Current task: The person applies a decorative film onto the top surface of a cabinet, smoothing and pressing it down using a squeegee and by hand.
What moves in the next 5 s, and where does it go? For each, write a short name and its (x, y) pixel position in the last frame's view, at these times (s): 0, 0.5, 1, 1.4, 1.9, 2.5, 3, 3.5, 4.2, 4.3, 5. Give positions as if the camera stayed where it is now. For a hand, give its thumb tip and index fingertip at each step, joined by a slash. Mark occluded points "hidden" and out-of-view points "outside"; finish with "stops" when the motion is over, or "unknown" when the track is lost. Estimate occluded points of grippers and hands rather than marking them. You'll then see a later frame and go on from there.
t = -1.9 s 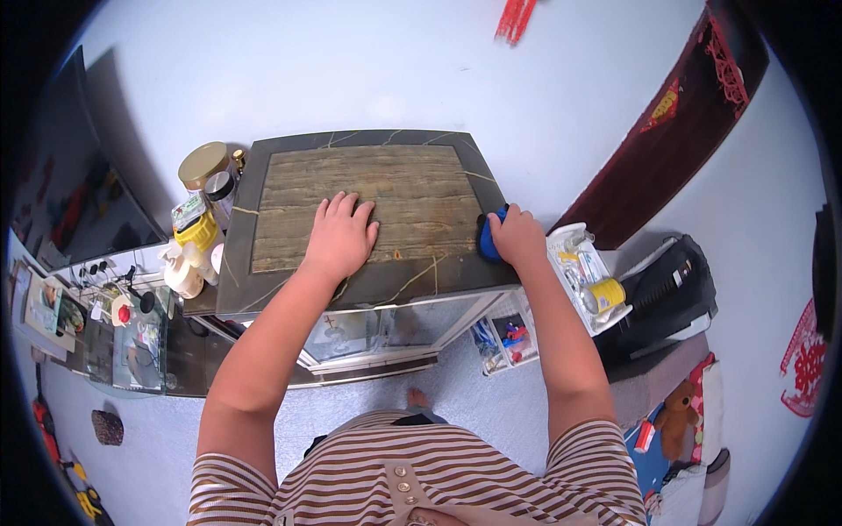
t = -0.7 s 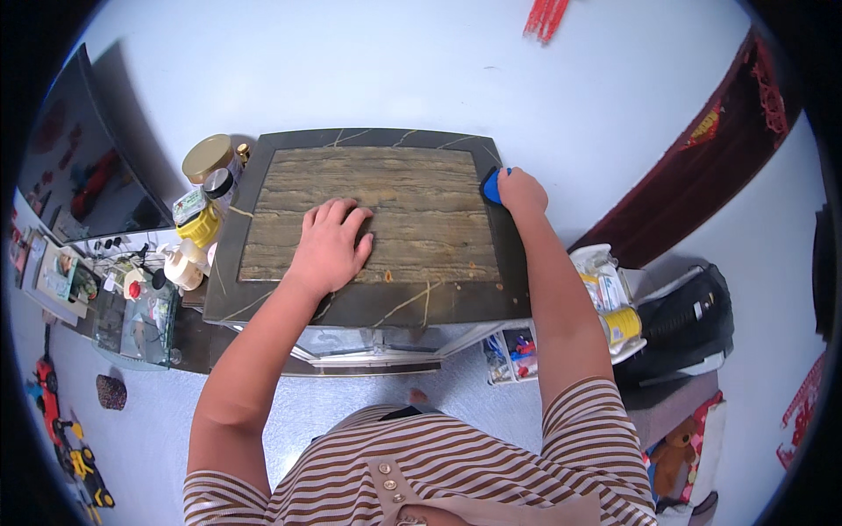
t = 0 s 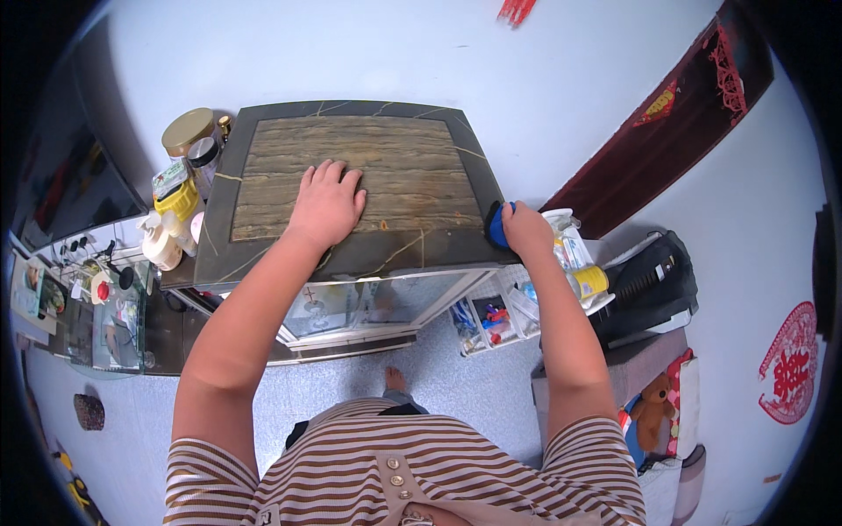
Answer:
blue and black cleaning cloth: (499, 225) (460, 147) (409, 127) (303, 137) (406, 157) (408, 207) (314, 154) (288, 146) (335, 195) (327, 194) (241, 129)
left hand: (361, 191)/(355, 172) (352, 201)/(350, 177) (349, 205)/(349, 178) (341, 205)/(340, 182) (327, 191)/(322, 179) (333, 203)/(312, 192) (333, 219)/(315, 204) (327, 221)/(311, 206) (362, 208)/(334, 180) (350, 205)/(325, 176) (254, 135)/(234, 120)
right hand: (504, 204)/(514, 215) (465, 132)/(473, 144) (405, 117)/(408, 120) (288, 136)/(286, 126) (394, 158)/(386, 141) (393, 214)/(380, 189) (299, 156)/(291, 139) (274, 146)/(271, 129) (387, 164)/(375, 144) (391, 166)/(379, 151) (386, 185)/(378, 185)

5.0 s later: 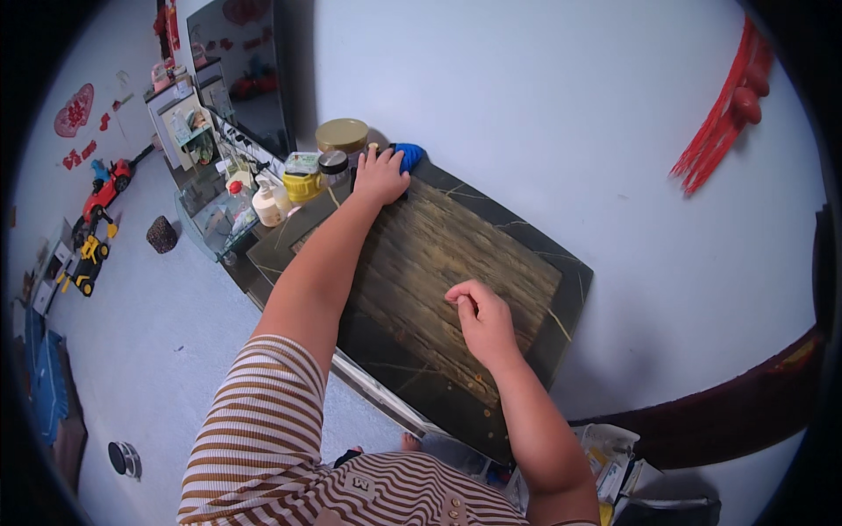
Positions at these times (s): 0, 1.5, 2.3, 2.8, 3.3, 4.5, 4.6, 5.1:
blue and black cleaning cloth: (397, 162) (353, 241) (451, 312) (462, 312) (450, 285) (490, 330) (495, 350) (540, 305)
left hand: (404, 174)/(397, 149) (372, 261)/(369, 225) (426, 305)/(419, 270) (432, 310)/(429, 289) (351, 256)/(350, 239) (368, 255)/(365, 238) (366, 254)/(364, 237) (360, 258)/(358, 240)
right hand: (459, 298)/(454, 294) (464, 281)/(458, 277) (507, 323)/(505, 313) (507, 297)/(507, 285) (401, 287)/(429, 241) (446, 333)/(487, 293) (452, 352)/(495, 311) (513, 292)/(547, 271)

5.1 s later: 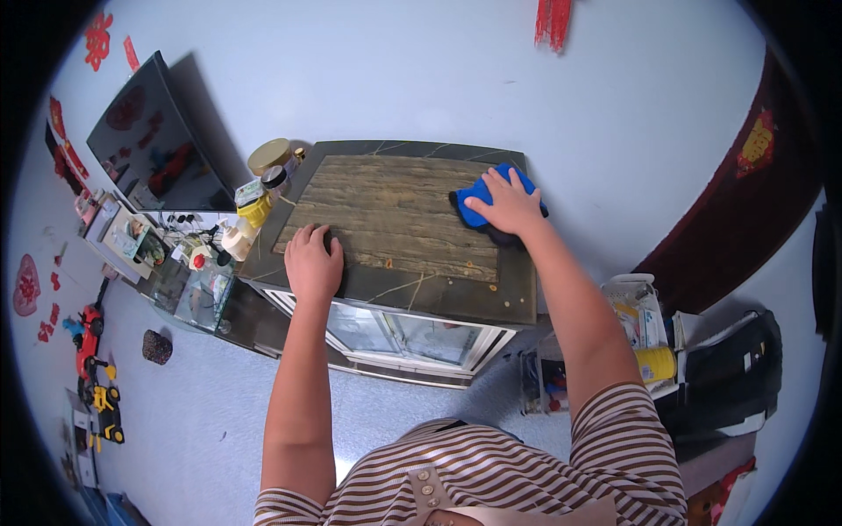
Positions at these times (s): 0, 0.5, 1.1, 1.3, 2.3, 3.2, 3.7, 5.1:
blue and black cleaning cloth: (497, 203) (496, 170) (510, 195) (517, 217) (511, 185) (513, 194) (531, 244) (501, 170)
right hand: (468, 202)/(488, 175) (481, 163)/(509, 151) (507, 188)/(530, 194) (516, 209)/(539, 217) (510, 176)/(530, 184) (512, 186)/(534, 192) (524, 236)/(549, 243) (500, 165)/(524, 165)

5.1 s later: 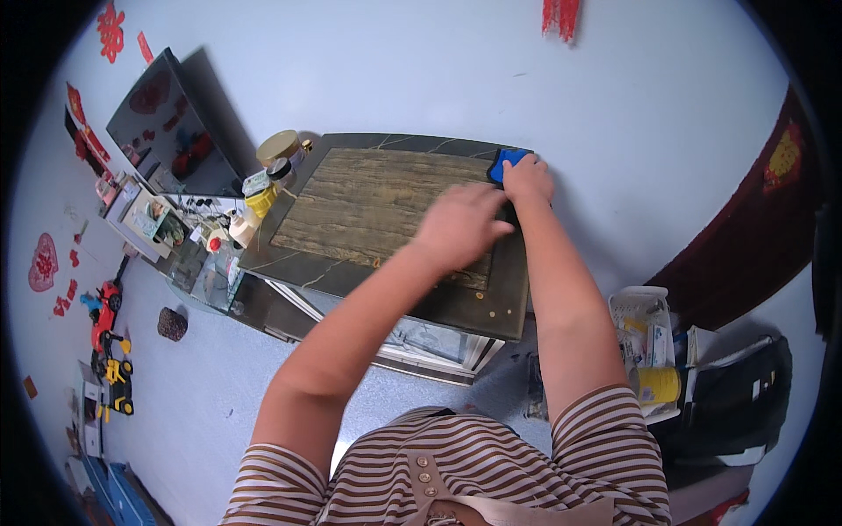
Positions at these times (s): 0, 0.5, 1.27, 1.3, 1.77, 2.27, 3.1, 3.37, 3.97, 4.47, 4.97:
blue and black cleaning cloth: (508, 166) (516, 228) (509, 207) (509, 202) (512, 160) (513, 172) (523, 249) (523, 214) (522, 155) (522, 171) (523, 241)
left hand: (510, 226)/(503, 193) (382, 215)/(367, 194) (383, 218)/(370, 197) (382, 219)/(369, 198) (375, 226)/(363, 205) (379, 221)/(366, 203) (392, 215)/(377, 199) (389, 219)/(374, 200) (380, 227)/(366, 206) (381, 224)/(368, 203) (389, 218)/(375, 199)
right hand: (506, 161)/(533, 162) (516, 220)/(540, 225) (504, 198)/(537, 196) (504, 193)/(538, 192) (509, 151)/(537, 153) (510, 167)/(540, 169) (513, 245)/(544, 248) (517, 207)/(544, 214) (518, 148)/(541, 154) (519, 166)/(542, 174) (517, 235)/(546, 241)

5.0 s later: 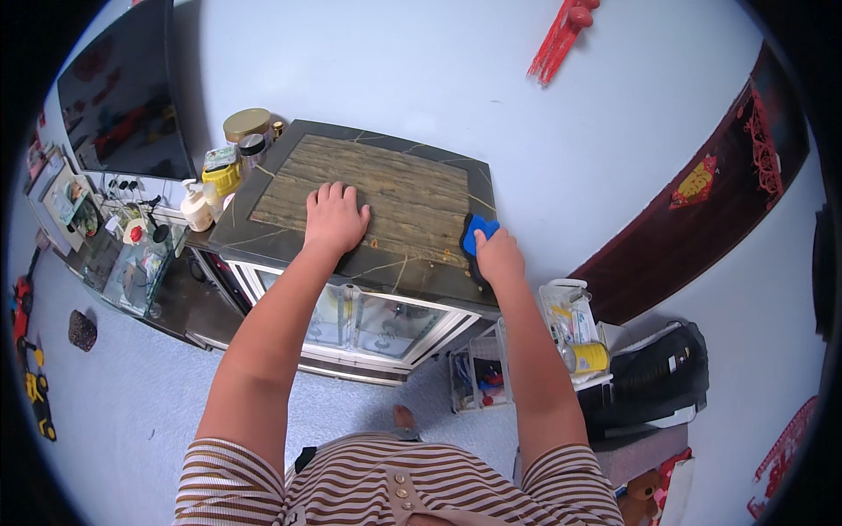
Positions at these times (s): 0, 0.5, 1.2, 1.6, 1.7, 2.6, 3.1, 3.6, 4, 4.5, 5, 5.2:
blue and black cleaning cloth: (479, 238) (480, 232) (471, 166) (471, 177) (474, 187) (482, 241) (474, 179) (473, 166) (477, 193) (475, 271) (381, 266) (417, 279)
left hand: (364, 209)/(349, 190) (362, 209)/(347, 190) (356, 215)/(344, 194) (356, 213)/(343, 192) (357, 212)/(344, 191) (363, 209)/(349, 188) (356, 215)/(343, 193) (354, 215)/(343, 192) (358, 211)/(345, 191) (364, 206)/(349, 189) (360, 201)/(349, 188) (349, 199)/(343, 193)
right hand: (476, 232)/(497, 239) (477, 224)/(496, 231) (471, 160)/(485, 169) (471, 173)/(486, 182) (474, 182)/(488, 192) (481, 233)/(499, 243) (474, 174)/(490, 183) (472, 163)/(486, 172) (476, 189)/(491, 198) (462, 269)/(483, 256) (364, 283)/(359, 248) (410, 295)/(395, 269)

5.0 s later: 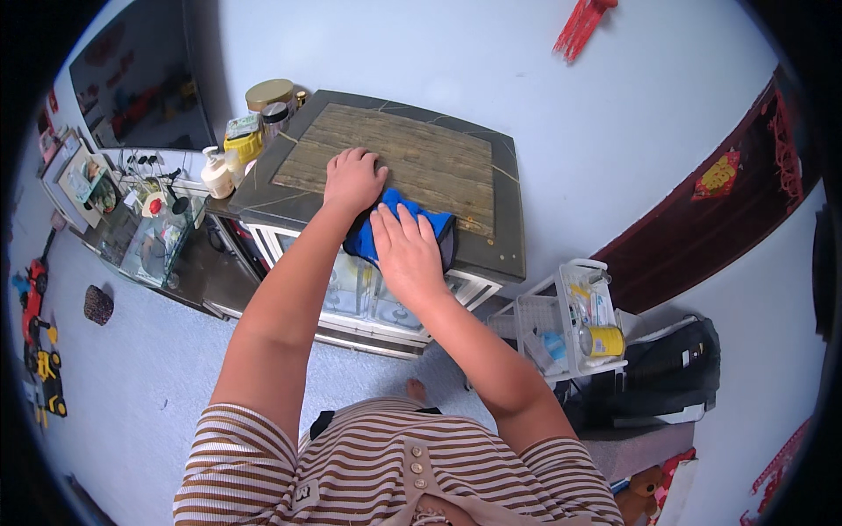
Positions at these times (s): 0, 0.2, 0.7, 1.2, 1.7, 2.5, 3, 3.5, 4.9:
blue and black cleaning cloth: (401, 233) (438, 246) (440, 241) (288, 195) (289, 199) (459, 231) (464, 207) (358, 162) (313, 202)
left hand: (382, 169)/(371, 157) (371, 167)/(365, 161) (395, 197)/(388, 176) (285, 214)/(283, 194) (294, 216)/(291, 195) (462, 214)/(453, 190) (471, 212)/(463, 182) (395, 177)/(389, 152) (353, 218)/(346, 185)
right hand: (384, 249)/(379, 214) (429, 262)/(416, 235) (429, 258)/(417, 229) (267, 222)/(258, 196) (268, 226)/(262, 198) (425, 238)/(414, 203) (499, 173)/(495, 161) (483, 189)/(478, 181) (474, 200)/(469, 197)

